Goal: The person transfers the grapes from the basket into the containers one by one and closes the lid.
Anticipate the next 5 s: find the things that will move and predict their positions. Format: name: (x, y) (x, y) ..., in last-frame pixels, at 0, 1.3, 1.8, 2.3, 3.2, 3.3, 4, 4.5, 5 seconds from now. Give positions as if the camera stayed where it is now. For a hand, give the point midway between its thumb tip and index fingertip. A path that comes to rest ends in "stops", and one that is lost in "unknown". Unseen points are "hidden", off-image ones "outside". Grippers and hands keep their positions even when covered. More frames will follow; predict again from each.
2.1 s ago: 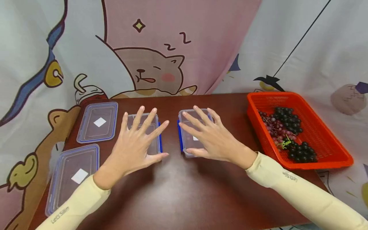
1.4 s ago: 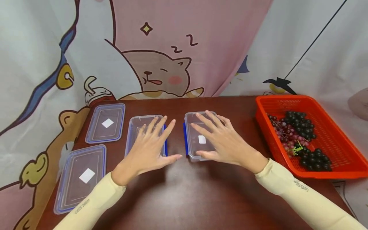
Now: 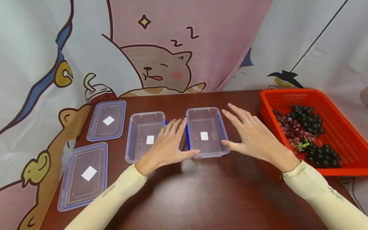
right hand: (228, 128) (256, 123) (267, 122) (275, 120) (290, 118) (289, 119) (286, 124) (286, 132) (288, 136)

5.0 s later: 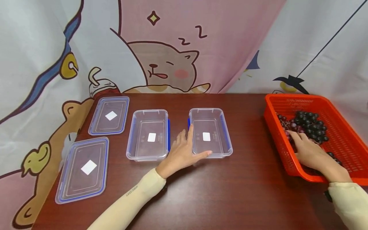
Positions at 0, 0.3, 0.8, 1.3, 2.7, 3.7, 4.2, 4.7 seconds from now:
red grape bunch with green stem: hidden hidden (294, 138) (293, 134) (295, 123) (261, 122) (240, 125) (225, 126)
right hand: (292, 142) (292, 141) (293, 141) (302, 136) (306, 122) (270, 119) (248, 122) (233, 125)

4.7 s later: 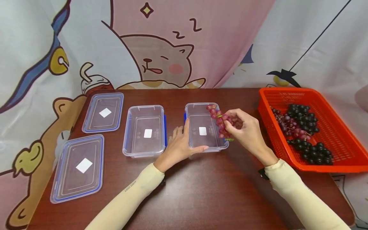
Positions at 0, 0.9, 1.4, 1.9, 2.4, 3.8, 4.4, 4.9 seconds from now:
red grape bunch with green stem: (221, 121) (204, 132) (203, 140) (203, 141) (207, 140) stops
right hand: (230, 120) (211, 131) (208, 141) (209, 141) (213, 130) (262, 111) (282, 103) (290, 104)

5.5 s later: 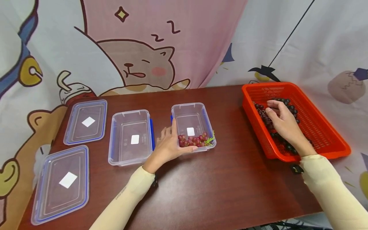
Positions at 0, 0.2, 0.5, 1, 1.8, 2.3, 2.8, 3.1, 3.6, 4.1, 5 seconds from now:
dark purple grape bunch: (263, 114) (263, 114) (263, 114) (262, 114) (262, 114) (261, 114) (263, 116) (267, 116) (271, 110) (274, 105) (251, 107)
right hand: (273, 104) (274, 106) (273, 108) (270, 114) (265, 121) (265, 126) (268, 124) (271, 120) (281, 112) (285, 106) (261, 109)

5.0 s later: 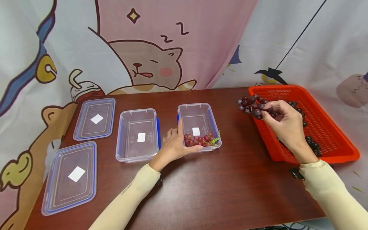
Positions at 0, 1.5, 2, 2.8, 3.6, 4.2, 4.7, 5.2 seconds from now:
dark purple grape bunch: (258, 107) (204, 119) (198, 123) stops
right hand: (268, 110) (215, 123) (207, 127) (207, 130) (220, 124) (236, 119) (251, 110) (264, 107)

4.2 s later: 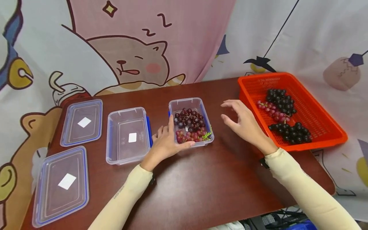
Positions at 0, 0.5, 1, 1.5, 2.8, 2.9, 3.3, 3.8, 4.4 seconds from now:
red grape bunch: (274, 112) (274, 112) (274, 112) (274, 112) (274, 112) (274, 112) (274, 112) (280, 106) (276, 108)
right hand: (225, 112) (239, 102) (253, 99) (263, 98) (279, 101) (280, 103) (275, 109) (277, 113) (276, 116)

